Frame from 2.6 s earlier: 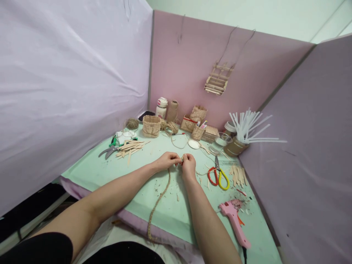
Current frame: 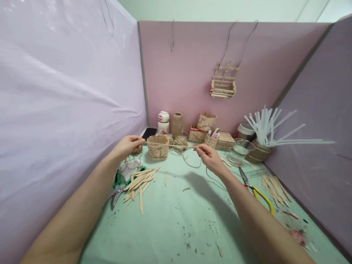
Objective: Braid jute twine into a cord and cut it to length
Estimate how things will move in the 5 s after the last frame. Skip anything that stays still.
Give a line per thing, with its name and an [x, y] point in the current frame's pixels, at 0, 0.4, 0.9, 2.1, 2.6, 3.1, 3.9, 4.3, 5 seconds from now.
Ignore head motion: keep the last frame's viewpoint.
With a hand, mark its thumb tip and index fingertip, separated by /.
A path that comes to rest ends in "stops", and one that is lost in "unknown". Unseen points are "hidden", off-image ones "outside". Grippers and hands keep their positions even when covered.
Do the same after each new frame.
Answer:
braided jute cord: [169, 145] [171, 139] [171, 133] [156, 142] [156, 150] [155, 150] [156, 149] [162, 126] [191, 173]
left hand: [147, 140]/[144, 143] [149, 136]/[148, 136] [149, 128]/[151, 128] [145, 149]/[146, 151] [148, 153]/[147, 153] [150, 153]/[148, 153] [145, 153]/[143, 155] [136, 128]/[135, 128] [150, 202]/[145, 211]
right hand: [197, 149]/[194, 151] [197, 143]/[194, 146] [193, 138]/[191, 141] [168, 153]/[166, 155] [156, 154]/[157, 157] [154, 155]/[156, 157] [164, 152]/[164, 155] [182, 134]/[185, 134] [236, 136]/[236, 142]

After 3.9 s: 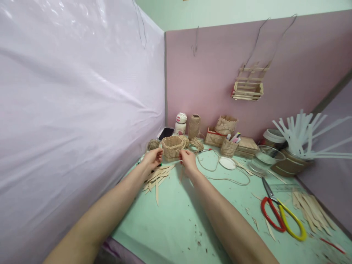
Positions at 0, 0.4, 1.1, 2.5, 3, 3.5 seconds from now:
braided jute cord: [173, 147] [180, 126] [206, 173] [244, 191] [241, 189] [245, 190]
small craft-stick and jute basket: [173, 147] [173, 147] [173, 147] [174, 148] [170, 147] [180, 143]
left hand: [163, 150]/[161, 151] [157, 126]/[156, 126] [167, 192]/[162, 200] [184, 164]/[175, 150] [179, 155]/[163, 136] [185, 146]/[181, 140]
right hand: [180, 151]/[180, 153] [199, 134]/[202, 135] [259, 140]/[259, 147] [215, 186]/[208, 192] [213, 187]/[207, 191] [222, 181]/[214, 182]

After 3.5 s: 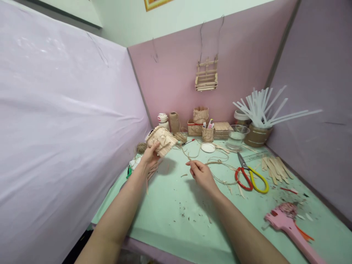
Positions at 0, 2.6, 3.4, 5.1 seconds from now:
braided jute cord: [209, 164] hidden [197, 182] [194, 188]
small craft-stick and jute basket: [162, 141] [180, 149] [177, 149] [170, 156]
left hand: [159, 142]/[159, 138] [183, 161]/[173, 149] [183, 162]/[165, 147] [173, 173]/[161, 161]

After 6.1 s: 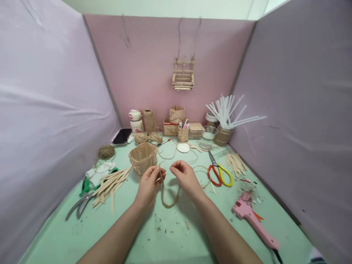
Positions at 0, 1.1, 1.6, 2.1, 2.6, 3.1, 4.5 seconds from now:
braided jute cord: [167, 207] [159, 212] [156, 211] [157, 217] [161, 221] [162, 221] [160, 192]
red and yellow scissors: [217, 169] [224, 169] [188, 200] [174, 207] [175, 210] [202, 177] [210, 163]
left hand: [161, 166]/[162, 169] [158, 168]/[159, 170] [156, 167]/[158, 168] [161, 171]/[163, 173] [168, 176]/[169, 178] [165, 175]/[167, 176] [190, 172]/[190, 174]
right hand: [172, 166]/[173, 167] [234, 178]/[231, 176] [182, 200]/[186, 207] [167, 211]/[173, 216] [171, 207]/[176, 218] [194, 173]/[202, 180] [211, 167]/[215, 167]

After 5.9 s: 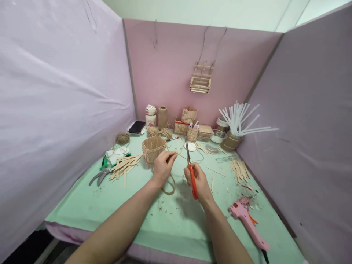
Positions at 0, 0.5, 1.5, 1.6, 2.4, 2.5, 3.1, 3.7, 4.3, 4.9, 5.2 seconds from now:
braided jute cord: [169, 194] [171, 199] [171, 196] [171, 197] [170, 194] [171, 195] [172, 199] [171, 202] [166, 202] stops
red and yellow scissors: hidden [198, 166] [194, 169] [189, 173] [182, 179] [183, 178] [184, 178] [213, 170] [211, 173] [216, 175] [216, 175]
left hand: [176, 155]/[178, 154] [186, 166]/[189, 166] [177, 156]/[178, 158] [174, 154]/[175, 157] [172, 154]/[173, 158] [175, 157]/[176, 159] [177, 159]/[179, 161] [181, 157]/[183, 160] [182, 158]/[184, 160] [184, 159]/[184, 163] [185, 161]/[185, 164]

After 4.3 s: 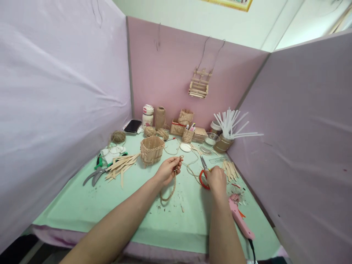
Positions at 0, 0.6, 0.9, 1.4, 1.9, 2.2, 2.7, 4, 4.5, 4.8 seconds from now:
braided jute cord: [165, 200] [165, 200] [165, 201] [166, 201] [165, 202] [166, 202] [166, 199] [165, 191] stops
red and yellow scissors: [206, 172] [212, 174] [212, 174] [212, 174] [212, 174] [212, 174] [207, 173] [187, 172] [188, 172] [195, 167]
left hand: [181, 158]/[182, 160] [182, 159]/[182, 162] [184, 161]/[183, 164] [186, 163]/[185, 167] [184, 161]/[185, 166] [183, 160]/[185, 165] [180, 156]/[181, 159] [174, 152]/[174, 157] stops
right hand: [206, 168]/[208, 169] [184, 159]/[183, 160] [188, 158]/[188, 158] [192, 158]/[190, 159] [189, 159]/[187, 161] [193, 160]/[190, 160] [208, 178]/[210, 176] [184, 176]/[187, 174] [184, 173]/[189, 176] [190, 165]/[194, 169]

